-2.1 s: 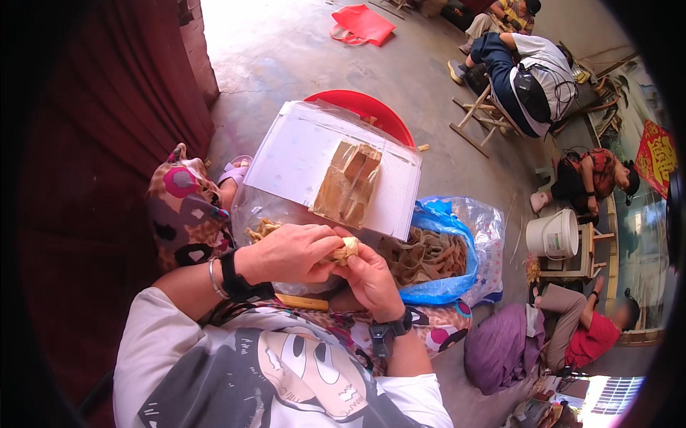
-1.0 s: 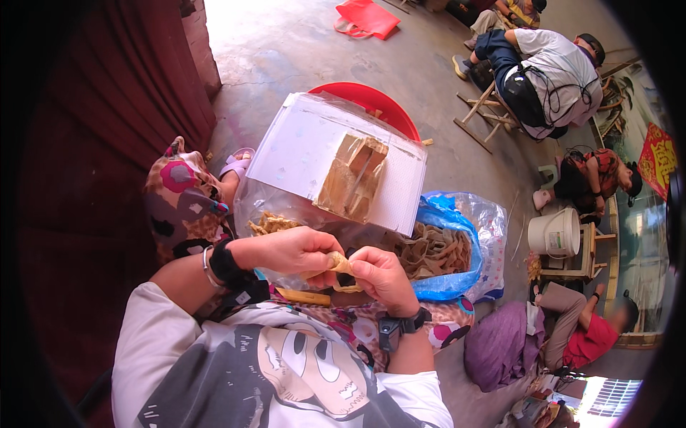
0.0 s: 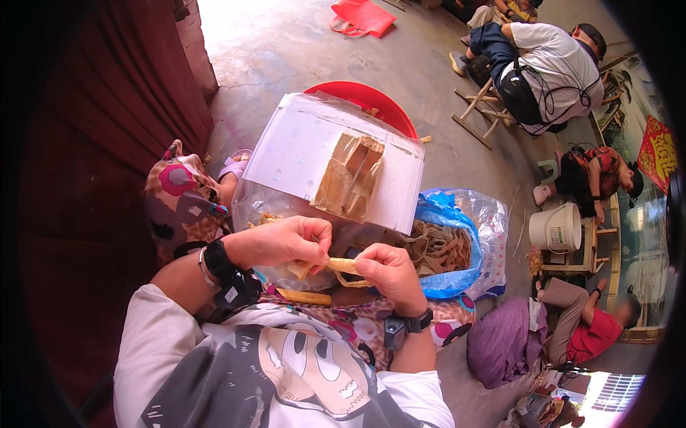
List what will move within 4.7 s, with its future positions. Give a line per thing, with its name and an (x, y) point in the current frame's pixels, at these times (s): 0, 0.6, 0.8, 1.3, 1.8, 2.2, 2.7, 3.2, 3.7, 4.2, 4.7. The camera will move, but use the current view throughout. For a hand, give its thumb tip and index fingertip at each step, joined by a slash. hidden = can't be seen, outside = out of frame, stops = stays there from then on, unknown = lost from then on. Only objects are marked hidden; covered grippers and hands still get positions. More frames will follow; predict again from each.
pale yellow tofu skin strip: (342, 265) (364, 195) (356, 199) (356, 231) (344, 243) (356, 237) (342, 244) (340, 243) (353, 244) (344, 258) (361, 191)
left hand: (328, 259)/(321, 255) (332, 191)/(339, 181) (325, 200)/(333, 192) (323, 234)/(341, 222) (332, 271)/(327, 278) (333, 244)/(334, 236) (334, 253)/(333, 241) (332, 251)/(327, 240) (326, 233)/(320, 242) (332, 256)/(325, 255) (332, 195)/(336, 186)
right hand: (360, 262)/(356, 266) (374, 208)/(377, 198) (370, 208)/(370, 203) (360, 242)/(355, 234) (347, 257)/(339, 231) (361, 243)/(347, 241) (339, 249)/(339, 236) (350, 249)/(336, 243) (380, 232)/(375, 234) (358, 241)/(353, 235) (373, 206)/(375, 202)

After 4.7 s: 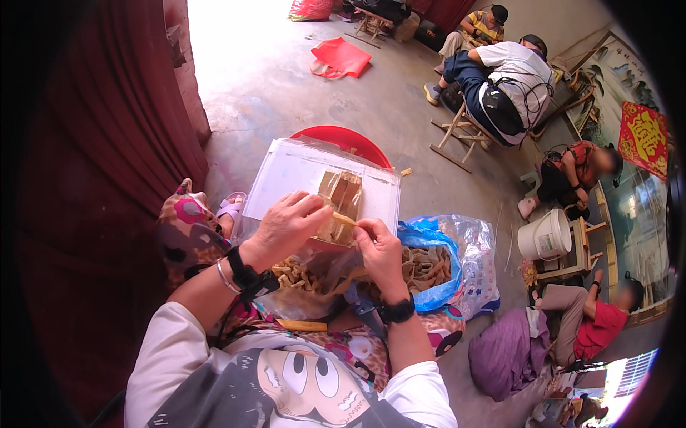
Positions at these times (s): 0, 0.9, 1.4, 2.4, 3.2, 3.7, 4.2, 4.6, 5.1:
pale yellow tofu skin strip: (344, 219) (350, 254) (340, 263) (334, 264) (335, 290) (332, 275) (343, 230) (337, 264) (330, 272)
left hand: (320, 224)/(322, 216) (300, 254)/(301, 250) (324, 274)/(333, 259) (327, 269)/(330, 258) (331, 270)/(328, 271) (314, 269)/(313, 265) (308, 228)/(318, 220) (315, 259)/(327, 251) (326, 271)/(324, 277)
right hand: (356, 232)/(357, 228) (364, 272)/(352, 258) (343, 264)/(332, 265) (344, 265)/(332, 254) (336, 272)/(337, 270) (342, 275)/(342, 271) (364, 236)/(366, 231) (341, 262)/(334, 253) (340, 273)/(334, 253)

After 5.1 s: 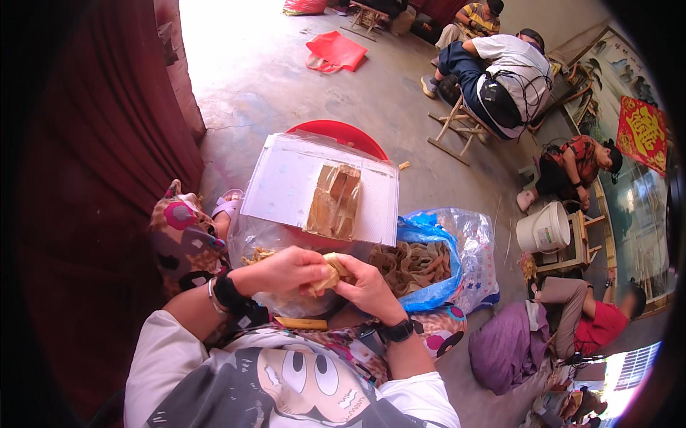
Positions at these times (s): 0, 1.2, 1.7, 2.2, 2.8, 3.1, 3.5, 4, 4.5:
left hand: (325, 271)/(323, 277) (317, 251)/(319, 250) (314, 248)/(319, 244) (314, 240)/(319, 237) (328, 263)/(320, 270) (326, 272)/(324, 279) (324, 273)/(313, 285) (328, 264)/(329, 264) (320, 264)/(314, 265)
right hand: (340, 273)/(334, 253) (327, 274)/(332, 273) (332, 271)/(333, 271) (325, 285)/(326, 279) (334, 277)/(325, 266) (338, 289)/(326, 272) (357, 280)/(351, 283) (353, 264)/(352, 271) (349, 263)/(347, 267)

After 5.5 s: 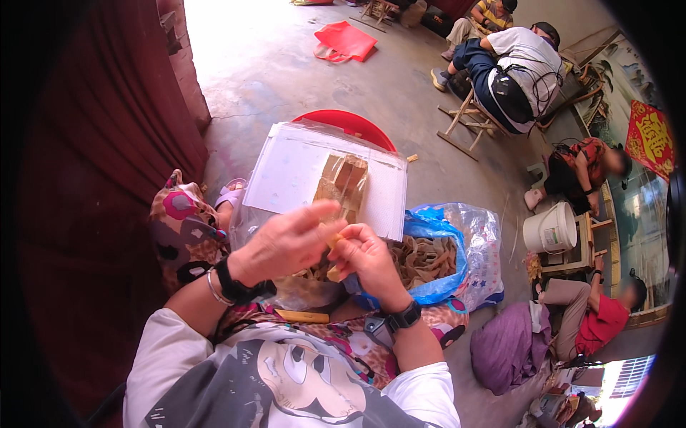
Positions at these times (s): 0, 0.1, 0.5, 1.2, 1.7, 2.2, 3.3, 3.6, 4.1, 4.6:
pale yellow tofu skin strip: (336, 246) (332, 249) (360, 241) (348, 253) (336, 258) (337, 258) (338, 268) (345, 221) (347, 221) (365, 247)
left hand: (314, 237)/(334, 222) (313, 241)/(328, 231) (317, 248)/(323, 245) (324, 259)/(332, 252) (325, 261)/(330, 252) (331, 262)/(321, 256) (323, 267)/(317, 265) (319, 222)/(328, 215) (309, 218)/(314, 212) (297, 252)/(302, 247)
right hand: (342, 240)/(340, 234) (339, 255)/(332, 237) (376, 263)/(361, 239) (358, 247)/(347, 244) (340, 264)/(339, 251) (347, 257)/(331, 250) (354, 263)/(352, 259) (361, 228)/(360, 221) (365, 220)/(363, 216) (374, 250)/(371, 247)

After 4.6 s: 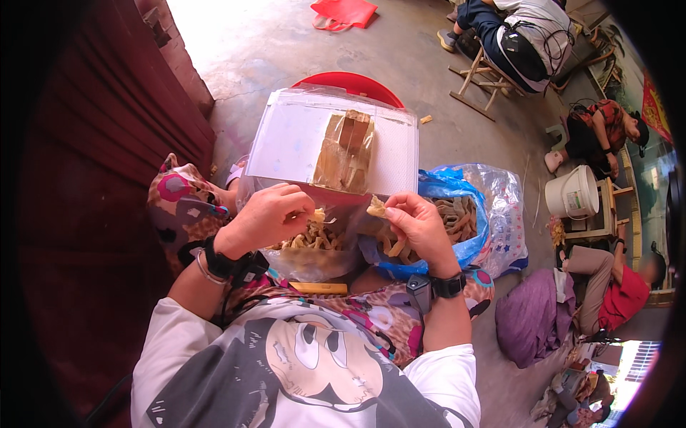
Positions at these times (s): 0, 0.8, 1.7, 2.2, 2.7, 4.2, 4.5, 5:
pale yellow tofu skin strip: (377, 210) (340, 233) (351, 214) (357, 220) (356, 235) (349, 225) (340, 241) (345, 242)
left hand: (303, 220)/(308, 214) (337, 251)/(331, 265) (335, 213)/(332, 213) (336, 213)/(333, 214) (347, 237)/(344, 226) (330, 222)/(321, 237) (331, 216)/(332, 225) (335, 238)/(332, 236)
right hand: (387, 212)/(383, 209) (351, 238)/(344, 211) (357, 224)/(356, 210) (349, 228)/(350, 210) (369, 220)/(357, 214) (372, 229)/(367, 231) (361, 240)/(356, 242) (360, 242)/(357, 241)

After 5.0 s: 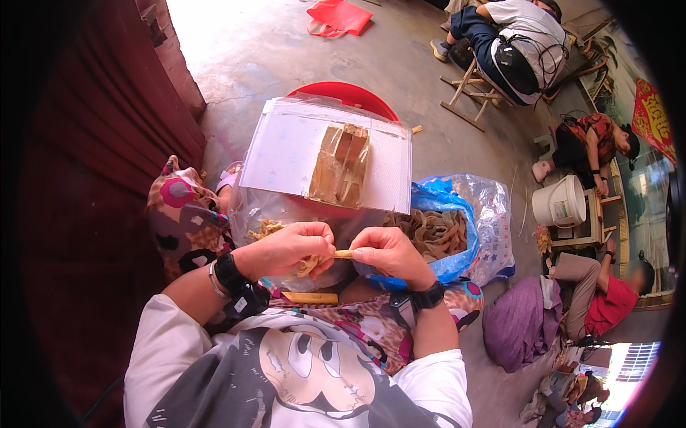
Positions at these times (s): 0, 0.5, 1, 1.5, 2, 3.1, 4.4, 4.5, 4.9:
pale yellow tofu skin strip: (341, 254) (341, 245) (353, 182) (364, 192) (341, 213) (341, 236) (345, 251) (344, 254) (341, 248)
left hand: (332, 249)/(329, 247) (324, 241)/(319, 237) (319, 189)/(328, 176) (293, 193)/(298, 184) (299, 202)/(303, 193) (332, 240)/(336, 231) (335, 241)/(334, 236) (337, 245)/(336, 240) (334, 243)/(326, 242)
right hand: (356, 253)/(353, 252) (362, 244)/(359, 243) (376, 195)/(377, 190) (374, 201)/(374, 199) (355, 244)/(343, 234) (346, 233)/(338, 219) (357, 235)/(353, 238) (353, 236)/(350, 239) (350, 238)/(349, 239)

